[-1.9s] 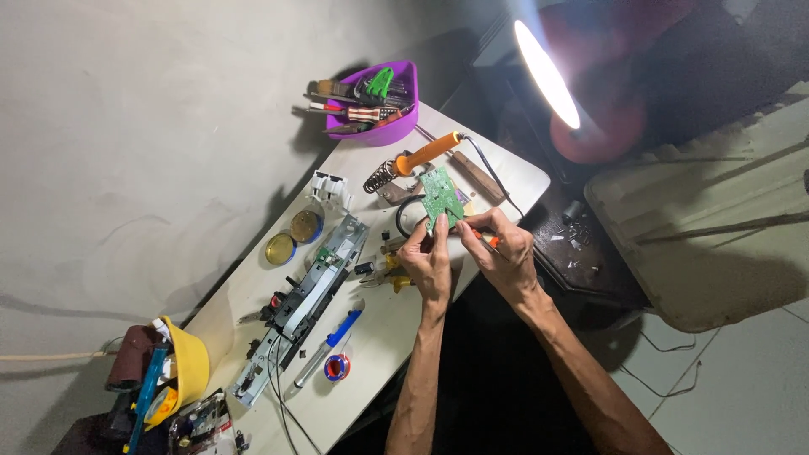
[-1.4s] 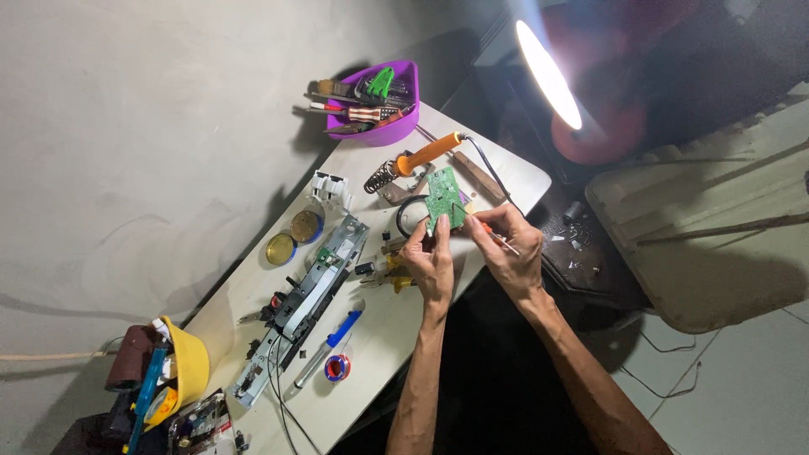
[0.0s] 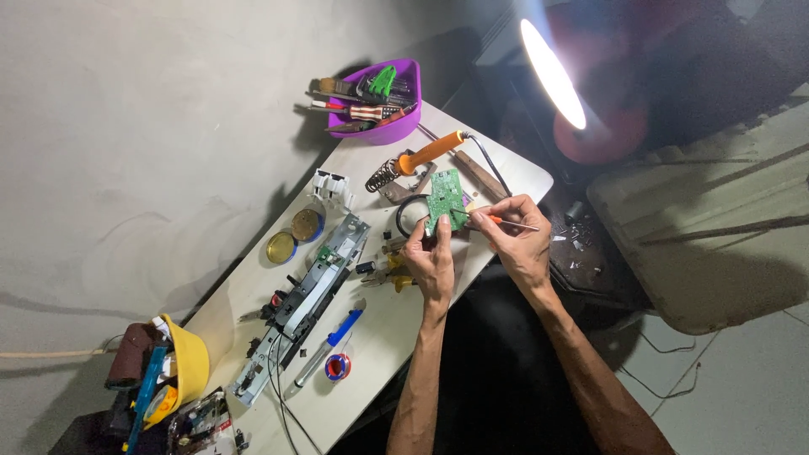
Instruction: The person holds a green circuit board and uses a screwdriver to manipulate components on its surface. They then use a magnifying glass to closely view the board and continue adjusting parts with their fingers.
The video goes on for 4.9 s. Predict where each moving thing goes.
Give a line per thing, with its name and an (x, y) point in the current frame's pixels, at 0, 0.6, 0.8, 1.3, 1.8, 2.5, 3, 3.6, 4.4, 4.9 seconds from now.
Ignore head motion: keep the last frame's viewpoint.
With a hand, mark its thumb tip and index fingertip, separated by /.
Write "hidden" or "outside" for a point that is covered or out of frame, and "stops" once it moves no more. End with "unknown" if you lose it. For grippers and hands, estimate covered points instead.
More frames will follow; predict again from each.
small orange-handled screwdriver: (496, 220) (503, 217) (526, 214) (523, 237) (511, 228) (495, 215) stops
right hand: (471, 214)/(489, 210) (481, 213)/(493, 211) (505, 206)/(507, 197) (500, 235)/(495, 245) (510, 228)/(525, 250) (473, 216)/(472, 206) (475, 210)/(476, 200) (469, 210)/(468, 205) stops

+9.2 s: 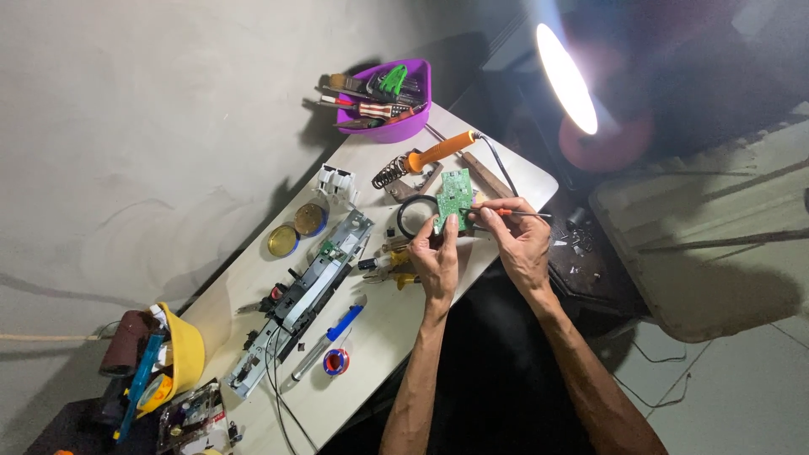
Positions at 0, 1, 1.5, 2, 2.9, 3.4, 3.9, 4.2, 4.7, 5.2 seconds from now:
small orange-handled screwdriver: (504, 212) (503, 217) (504, 219) (504, 217) (497, 231) stops
right hand: (482, 209)/(481, 205) (480, 213)/(482, 208) (481, 213)/(485, 208) (480, 212)/(483, 205) (470, 223)/(475, 218) stops

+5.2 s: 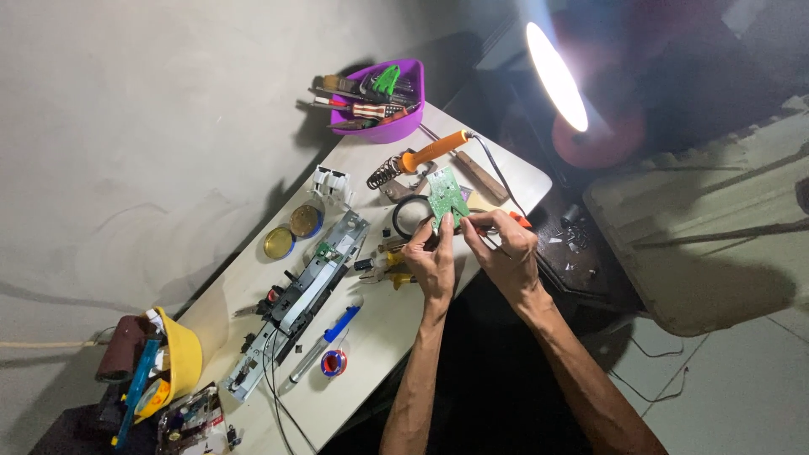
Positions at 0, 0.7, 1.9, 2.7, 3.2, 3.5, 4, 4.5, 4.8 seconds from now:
green circuit board: (446, 198) (448, 198) (448, 200) (447, 199) (449, 199) (449, 199) (440, 198) (429, 229) (417, 259)
small orange-handled screwdriver: (489, 235) (487, 236) (494, 231) (493, 230) (493, 229) (492, 228) (531, 258) (575, 301) (585, 312)
left hand: (451, 215)/(451, 215) (453, 215)/(453, 215) (454, 215)/(454, 217) (449, 210)/(451, 218) (448, 212)/(453, 222) (450, 215)/(453, 224) (445, 213)/(447, 215) (438, 243)/(442, 243) (418, 275)/(425, 277)
right hand: (462, 220)/(466, 219) (463, 222)/(468, 220) (468, 218)/(471, 215) (467, 218)/(469, 213) (467, 221)/(469, 216) (465, 220)/(468, 214) (505, 243)/(508, 239) (550, 285)/(545, 286) (568, 298)/(548, 287)

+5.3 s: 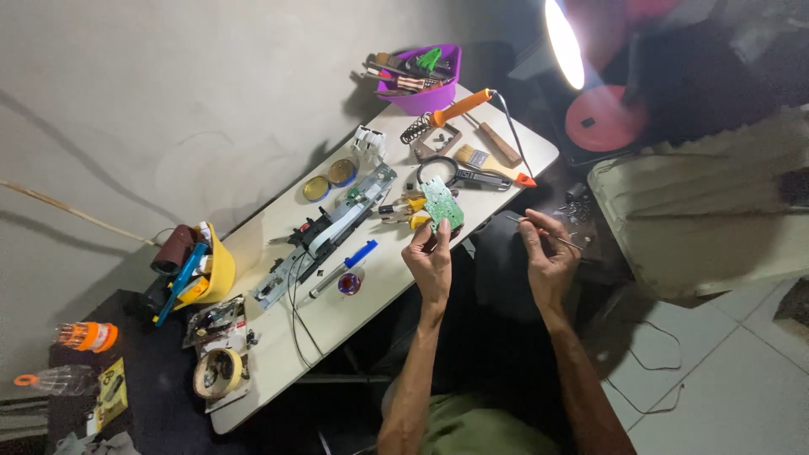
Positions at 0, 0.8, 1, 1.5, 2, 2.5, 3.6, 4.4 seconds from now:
green circuit board: (441, 206) (471, 206) (471, 206) (434, 179) (417, 164) (419, 166) stops
small orange-handled screwdriver: (542, 230) (533, 218) (528, 214) (482, 174) (469, 160) (467, 163) stops
left hand: (445, 218)/(446, 218) (483, 219)/(474, 217) (481, 214)/(472, 214) (443, 193)/(442, 195) (422, 177)/(425, 178) (422, 180)/(425, 180) (426, 184)/(431, 188) (425, 185)/(431, 190)
right hand: (524, 223)/(528, 212) (500, 213)/(502, 211) (500, 211)/(502, 209) (461, 176)/(463, 173) (448, 160)/(451, 158) (446, 164)/(450, 162) stops

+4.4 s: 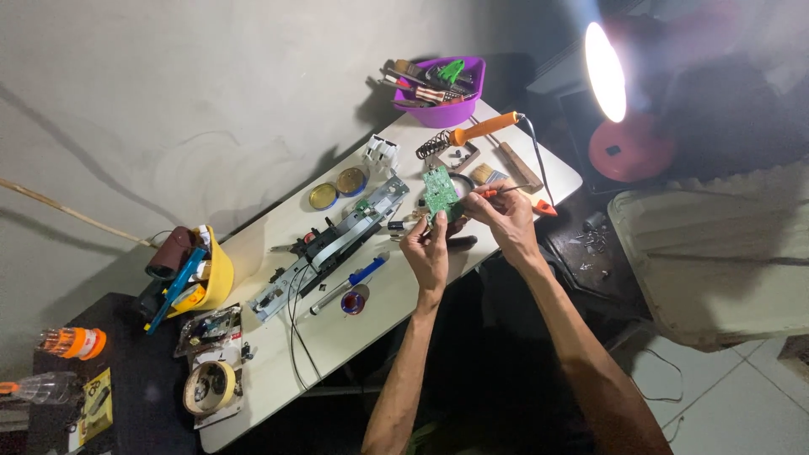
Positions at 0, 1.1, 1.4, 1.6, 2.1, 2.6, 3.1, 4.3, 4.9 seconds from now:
green circuit board: (440, 193) (438, 199) (428, 200) (423, 200) (410, 215) (398, 228) (400, 231) (401, 233) (394, 231)
small orange-handled screwdriver: (490, 193) (509, 188) (518, 186) (512, 186) (468, 211) stops
paintbrush with orange-tipped handle: (493, 178) (493, 178) (493, 178) (493, 178) (493, 178) (493, 178) (506, 183) (448, 249) (448, 266)
left hand: (442, 211)/(448, 216) (435, 218)/(443, 221) (434, 219)/(439, 218) (427, 220)/(433, 218) (412, 235)/(417, 233) (402, 244)/(404, 240) (404, 249)/(407, 244) (402, 251)/(409, 253) (397, 247)/(405, 250)
right hand: (468, 196)/(472, 191) (487, 185)/(488, 180) (499, 181)/(492, 181) (492, 181)/(485, 188) (465, 216)/(465, 207) (489, 207)/(491, 199) (527, 209)/(530, 194) (436, 242)/(438, 245) (436, 249)/(443, 251)

